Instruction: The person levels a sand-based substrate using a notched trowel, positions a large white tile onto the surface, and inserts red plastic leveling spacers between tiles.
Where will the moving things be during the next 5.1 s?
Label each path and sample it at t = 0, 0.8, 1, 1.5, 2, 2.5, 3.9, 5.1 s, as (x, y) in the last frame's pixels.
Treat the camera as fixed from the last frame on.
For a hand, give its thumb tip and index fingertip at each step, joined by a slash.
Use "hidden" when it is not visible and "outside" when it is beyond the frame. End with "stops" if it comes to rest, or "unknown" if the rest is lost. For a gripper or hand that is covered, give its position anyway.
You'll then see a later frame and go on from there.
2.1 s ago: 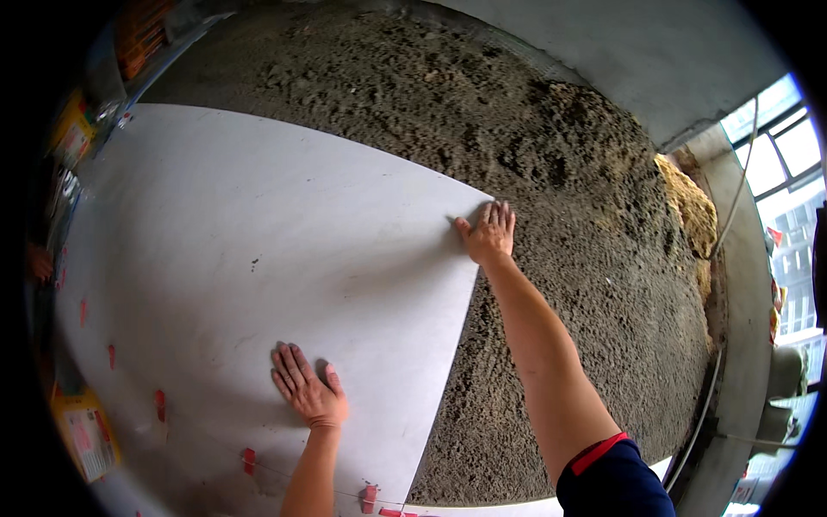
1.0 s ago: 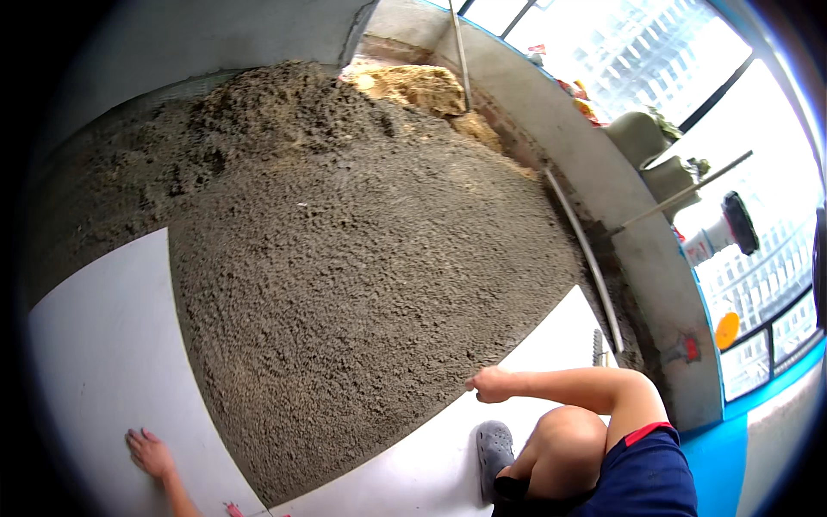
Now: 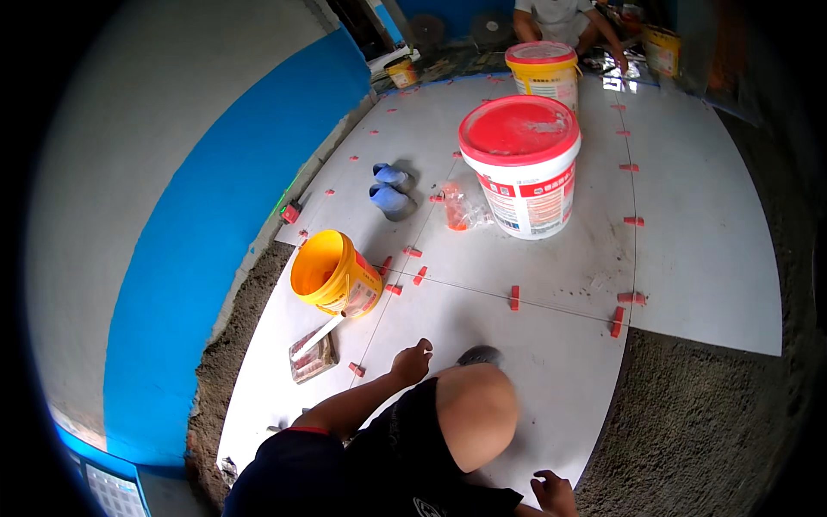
clear and orange plastic bag of clips: (463, 209) (455, 201) (458, 195) (442, 211) (452, 246) (453, 251) stops
handful of white leveling clips: hidden hidden hidden hidden hidden hidden (477, 307) (528, 317)
left hand: (429, 355)/(428, 352) (455, 219)/(445, 217) (455, 211)/(454, 216) (455, 230)/(461, 228) (447, 292)/(458, 282) (453, 286)/(454, 272) (472, 298)/(476, 299) (533, 308)/(534, 315)
right hand: (536, 484)/(538, 478) outside/(582, 515) (601, 456)/(614, 449) (564, 403)/(568, 394) (543, 383)/(546, 375) (537, 391)/(542, 384) (492, 335)/(503, 316) (611, 355)/(612, 354)

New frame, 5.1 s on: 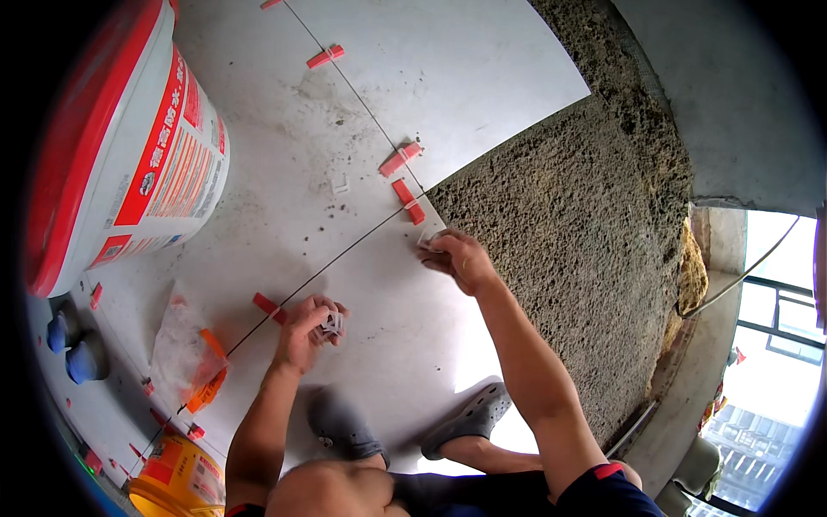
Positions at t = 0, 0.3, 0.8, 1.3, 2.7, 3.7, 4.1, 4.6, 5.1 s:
handful of white leveling clips: (331, 324) (335, 325) (340, 325) (341, 327) (343, 326) (339, 329) (414, 367) (475, 326) hidden
white tile leveling clip: (428, 242) (467, 220) (453, 237) (455, 233) (454, 236) stops
left hand: (322, 308)/(331, 311) (326, 312)/(333, 316) (332, 315)/(340, 318) (332, 316)/(341, 319) (336, 315)/(344, 317) (332, 319)/(339, 319) (418, 359)/(419, 358) (482, 321)/(470, 326) (418, 238)/(439, 231)
right hand: (440, 242)/(438, 239) (476, 225)/(477, 226) (462, 240)/(463, 238) (462, 235)/(464, 231) (460, 234)/(462, 234) (444, 235)/(450, 233) (447, 350)/(438, 326) (480, 342)/(479, 323) (504, 369)/(494, 372)

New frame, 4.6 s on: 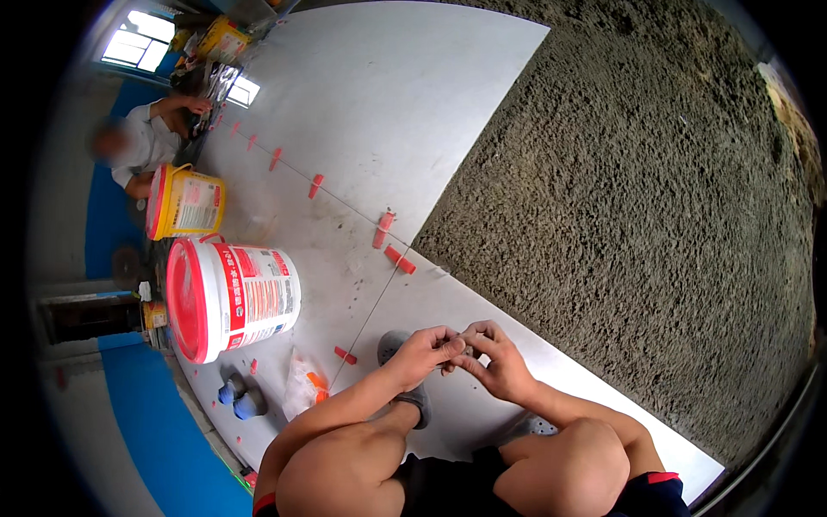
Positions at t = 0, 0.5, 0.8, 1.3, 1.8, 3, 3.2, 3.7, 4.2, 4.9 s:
handful of white leveling clips: (460, 349) hidden hidden hidden hidden (372, 168) stops
white tile leveling clip: hidden hidden hidden (503, 290) (439, 223) (432, 227) stops
left hand: (462, 344)/(462, 349) (419, 282)/(436, 269) (431, 280)/(437, 278) (446, 281)/(446, 282) (379, 208)/(370, 204) (379, 158)/(376, 160) stops
right hand: (460, 363)/(457, 346) (528, 386)/(525, 388) (561, 433)/(559, 433) (497, 301)/(506, 296) (439, 227)/(454, 222) (441, 219)/(448, 226) (441, 217)/(446, 223) (446, 222)/(447, 226) stops

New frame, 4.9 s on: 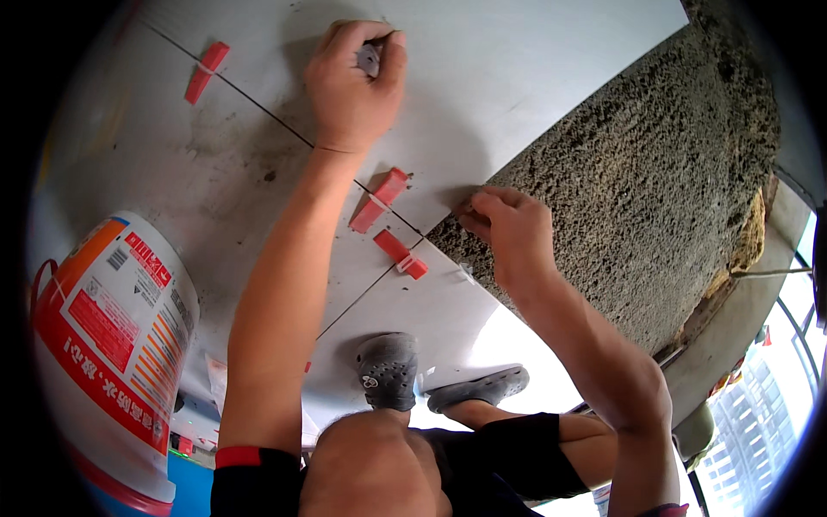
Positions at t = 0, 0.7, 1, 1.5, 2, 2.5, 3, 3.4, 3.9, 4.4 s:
handful of white leveling clips: (370, 58) (367, 47) (367, 59) (354, 45) (399, 23) (443, 6) outside outside outside outside
white tile leveling clip: (464, 207) (467, 197) (466, 208) (468, 193) (474, 188) stops
white tile leveling clip: hidden hidden hidden hidden hidden hidden (638, 110) (599, 85) (606, 89) (599, 77)
left hand: (400, 35)/(390, 34) (398, 33)/(386, 32) (399, 38)/(389, 38) (388, 32)/(377, 32) (438, 210)/(436, 218) (533, 275)/(515, 280) (459, 24)/outside (491, 7)/outside (501, 10)/outside (489, 6)/outside
right hand: (480, 199)/(476, 195) (470, 197)/(464, 194) (477, 197)/(466, 195) (464, 199)/(459, 194) (452, 305)/(465, 274) (511, 313)/(523, 293) (642, 112)/(633, 114) (608, 83)/(612, 87) (614, 83)/(608, 82) (610, 75)/(601, 77)

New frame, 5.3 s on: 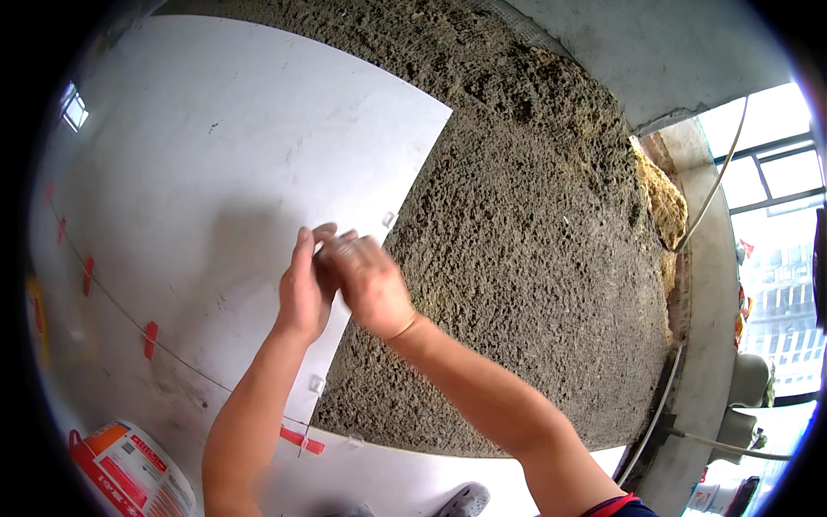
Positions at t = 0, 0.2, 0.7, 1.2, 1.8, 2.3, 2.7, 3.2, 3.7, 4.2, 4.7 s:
white tile leveling clip: hidden (410, 174) (452, 115) (453, 128) (446, 131) (448, 130) (451, 136) (450, 133) (449, 133) (449, 132) (448, 126)
left hand: (310, 234)/(331, 229) (331, 225)/(311, 197) (335, 226)/(322, 195) (333, 225)/(319, 194) (333, 225)/(319, 195) (336, 224)/(322, 193) (336, 223)/(322, 193) (333, 223)/(321, 193) (338, 223)/(322, 194) (336, 224)/(322, 193) (328, 218)/(316, 190)
right hand: (344, 263)/(333, 236) (397, 177)/(395, 182) (457, 109)/(452, 112) (456, 127)/(463, 131) (453, 127)/(455, 130) (455, 126)/(455, 131) (454, 136)/(457, 141) (458, 131)/(457, 135) (452, 130)/(452, 133) (450, 123)/(450, 129) (514, 201)/(519, 221)

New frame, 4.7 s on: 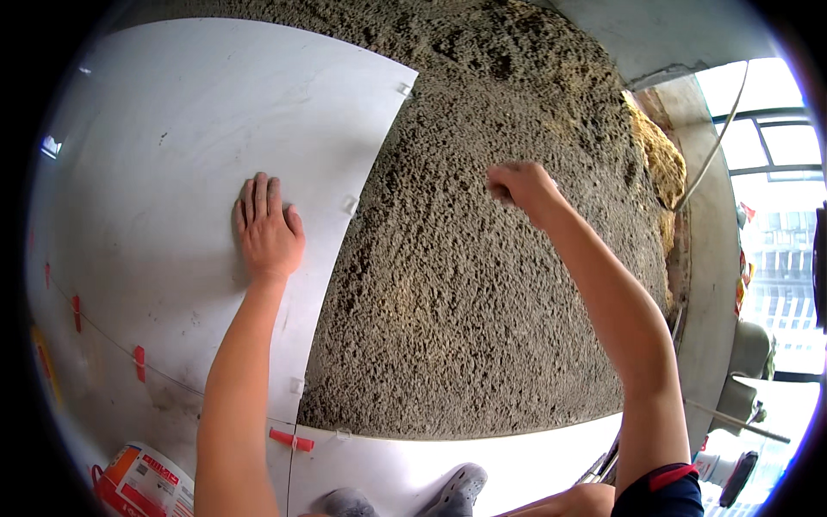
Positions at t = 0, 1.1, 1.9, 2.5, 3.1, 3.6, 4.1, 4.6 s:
handful of white leveling clips: hidden hidden hidden outside (450, 503) (425, 508) stops
white tile leveling clip: hidden hidden hidden hidden (478, 484) (491, 426) (482, 430) (474, 426)
left hand: (289, 209)/(274, 181) outside outside outside (460, 511)/(456, 503) (435, 514)/(433, 505) stops
right hand: (492, 170)/(499, 191) (526, 383)/(522, 374) (523, 428)/(523, 413) (486, 468)/(483, 457) (477, 488)/(469, 479) (494, 430)/(495, 425) (487, 433)/(485, 427) (477, 429)/(478, 430)

